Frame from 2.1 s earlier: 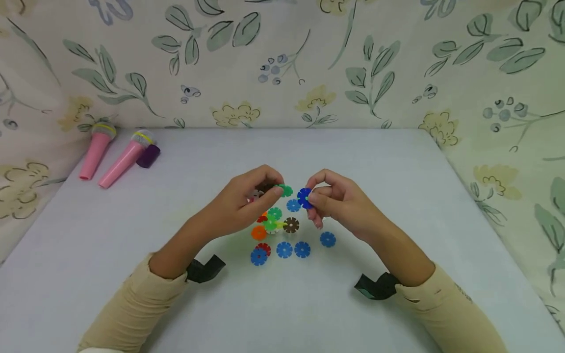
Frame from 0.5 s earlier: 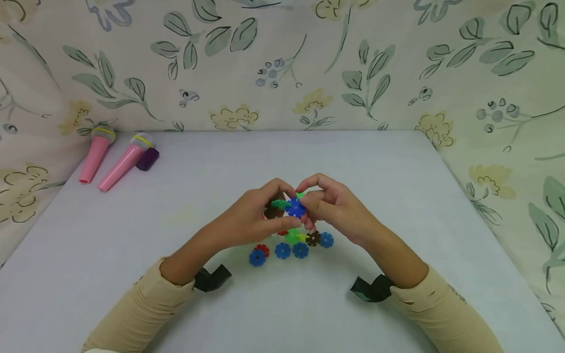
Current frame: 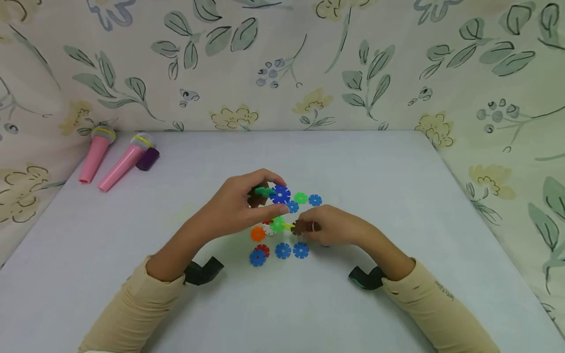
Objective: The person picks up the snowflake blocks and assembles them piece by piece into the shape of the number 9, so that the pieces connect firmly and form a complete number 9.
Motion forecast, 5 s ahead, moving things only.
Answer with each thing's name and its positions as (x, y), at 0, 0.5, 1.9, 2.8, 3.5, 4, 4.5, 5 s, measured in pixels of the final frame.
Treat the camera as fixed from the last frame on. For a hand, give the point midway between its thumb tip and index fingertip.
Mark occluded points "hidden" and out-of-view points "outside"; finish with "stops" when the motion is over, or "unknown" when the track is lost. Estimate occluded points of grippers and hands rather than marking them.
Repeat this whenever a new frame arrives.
multicolored snowflake block chain: (268, 216) (265, 218) (270, 229) (272, 230) (272, 232) (272, 234) stops
dark blue snowflake block: (281, 195) (278, 194) (286, 205) (278, 202) (274, 200) hidden hidden hidden
blue snowflake block: (301, 250) (304, 248) (300, 207) (290, 203) (283, 199) (284, 200) (294, 209) (290, 205)
white snowflake block: hidden hidden hidden (320, 221) (321, 220) (305, 219) (305, 222) (301, 217)
left hand: (283, 200) (282, 200) (290, 214) (287, 206) (286, 204) (285, 204) (294, 210) (293, 206)
right hand: (298, 237) (302, 247) (303, 218) (313, 211) (323, 220) (308, 216) (306, 215) (303, 209)

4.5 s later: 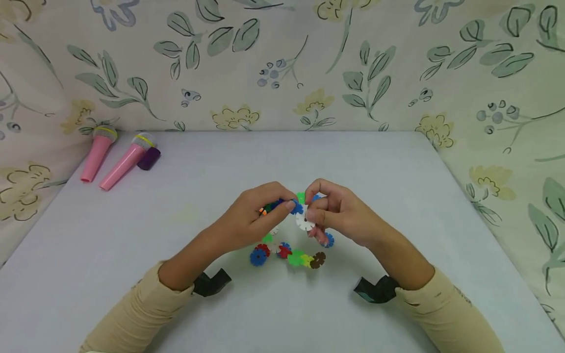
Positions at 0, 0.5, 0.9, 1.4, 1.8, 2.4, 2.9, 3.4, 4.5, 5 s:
multicolored snowflake block chain: (276, 238) (274, 237) (282, 239) (274, 224) (276, 224) (275, 231) (277, 235) (279, 233) (270, 212) (270, 217)
dark blue snowflake block: hidden hidden (273, 217) (265, 213) (265, 214) (262, 208) (265, 214) (262, 211) (250, 190) (252, 190)
blue snowflake block: (296, 207) (293, 204) (288, 211) (279, 209) (277, 209) (274, 202) (277, 207) (272, 207) hidden hidden
white snowflake block: (305, 221) (302, 216) (302, 217) (296, 216) (293, 211) (289, 206) (290, 210) (288, 207) (262, 184) (262, 185)
blue snowflake block: (328, 240) (328, 240) (328, 240) (328, 240) (326, 236) (307, 207) (305, 211) (305, 205) (278, 180) (277, 184)
blue snowflake block: (316, 199) (316, 199) (316, 199) (316, 199) (316, 199) hidden hidden hidden hidden (335, 214)
left hand: (295, 209) (294, 205) (299, 221) (294, 222) (293, 217) (292, 210) (294, 214) (293, 211) (276, 184) (276, 188)
right hand: (307, 214) (304, 208) (305, 210) (312, 223) (324, 239) (307, 216) (305, 222) (300, 218) (316, 211) (335, 217)

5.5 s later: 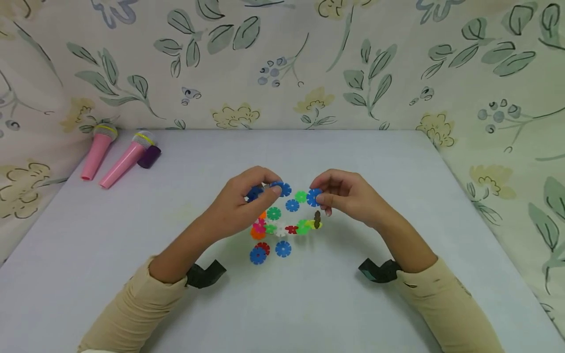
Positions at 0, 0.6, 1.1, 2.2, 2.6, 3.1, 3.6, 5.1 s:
multicolored snowflake block chain: (270, 218) (277, 226) (278, 231) (269, 204) (261, 204) (263, 206) (269, 212) (269, 203)
dark blue snowflake block: (254, 193) (263, 202) (265, 206) (242, 187) hidden hidden hidden hidden
blue snowflake block: (282, 188) (293, 201) (295, 202) (263, 176) (255, 183) (257, 186) (261, 189) (248, 176)
blue snowflake block: (315, 197) (306, 207) (308, 211) (279, 177) (270, 184) (273, 189) (277, 194) (265, 173)
blue snowflake block: (283, 249) (283, 249) (283, 249) (283, 249) (283, 249) (287, 276) (302, 201) (282, 171)
left hand: (279, 192) (289, 201) (294, 205) (276, 179) (269, 188) (276, 193) (280, 196) (271, 174)
right hand: (314, 198) (307, 206) (308, 208) (310, 205) (288, 253) (290, 277) (300, 201) (312, 183)

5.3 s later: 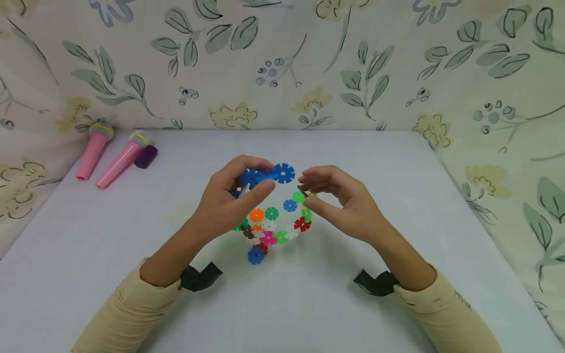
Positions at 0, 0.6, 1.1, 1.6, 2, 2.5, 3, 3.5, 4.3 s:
multicolored snowflake block chain: (269, 208) (275, 205) (277, 205) (280, 207) (275, 209) (253, 200) (253, 210) (264, 208) (277, 217)
blue snowflake block: (266, 176) (267, 175) (272, 178) (276, 181) (272, 183) (264, 186) (272, 196) hidden hidden
blue snowflake block: (283, 174) (284, 171) (288, 175) (292, 180) (288, 182) (279, 186) (284, 201) hidden hidden
left hand: (269, 176) (274, 173) (278, 177) (284, 183) (279, 185) (256, 186) (261, 190) (270, 202) (281, 214)
right hand: (305, 189) (305, 190) (307, 192) (306, 195) (299, 197) (293, 198) (292, 209) (294, 195) (295, 207)

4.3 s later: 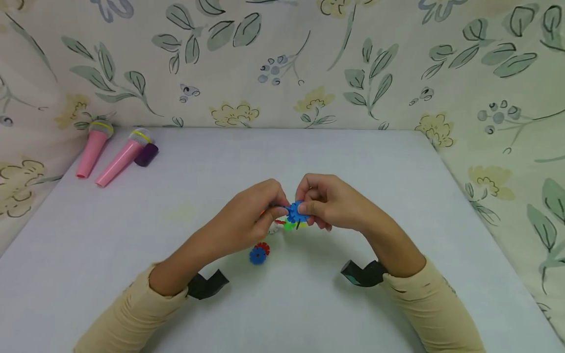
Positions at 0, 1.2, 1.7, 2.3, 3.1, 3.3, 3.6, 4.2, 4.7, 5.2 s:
multicolored snowflake block chain: (281, 218) (274, 229) (279, 227) (288, 224) (282, 211) (286, 213) (290, 216) (292, 216) (288, 215) (272, 203)
blue snowflake block: (298, 211) (303, 211) (298, 210) (311, 190) (306, 203) (305, 207) (302, 210) (301, 210) (301, 207) (287, 194)
left hand: (284, 214) (287, 213) (283, 210) (291, 202) (290, 208) (291, 213) (288, 217) (285, 212) (288, 208) (287, 201)
right hand: (298, 208) (297, 217) (293, 218) (309, 188) (309, 200) (308, 203) (303, 205) (298, 206) (298, 201) unknown

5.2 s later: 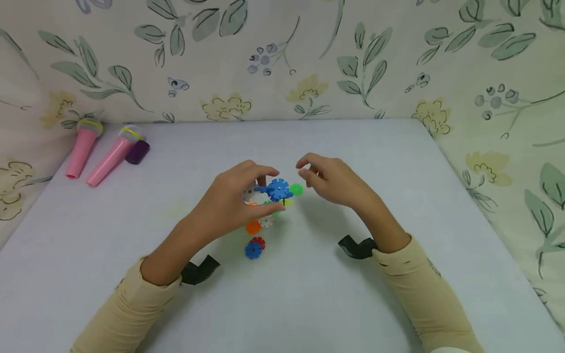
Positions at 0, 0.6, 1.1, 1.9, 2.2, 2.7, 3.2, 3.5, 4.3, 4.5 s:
multicolored snowflake block chain: (263, 199) (259, 206) (260, 220) (259, 226) (260, 227) (251, 212) (247, 218) (253, 207) (263, 208) (262, 208)
blue snowflake block: hidden (285, 200) (286, 206) (286, 215) (286, 217) (271, 204) (266, 208) (270, 200) stops
blue snowflake block: (278, 189) (272, 190) (274, 190) (275, 198) (274, 200) (254, 193) (253, 194) (255, 186) hidden hidden
light green snowflake block: (296, 189) (312, 199) (291, 186) (285, 194) (283, 196) (260, 186) (261, 189) (264, 183) (271, 190) (272, 192)
white snowflake block: (267, 222) (267, 222) (267, 222) (267, 222) (267, 222) (267, 222) hidden hidden (295, 189) (291, 190)
left hand: (279, 196) (274, 195) (274, 195) (277, 205) (275, 205) (254, 196) (261, 197) (261, 193) (270, 199) (269, 201)

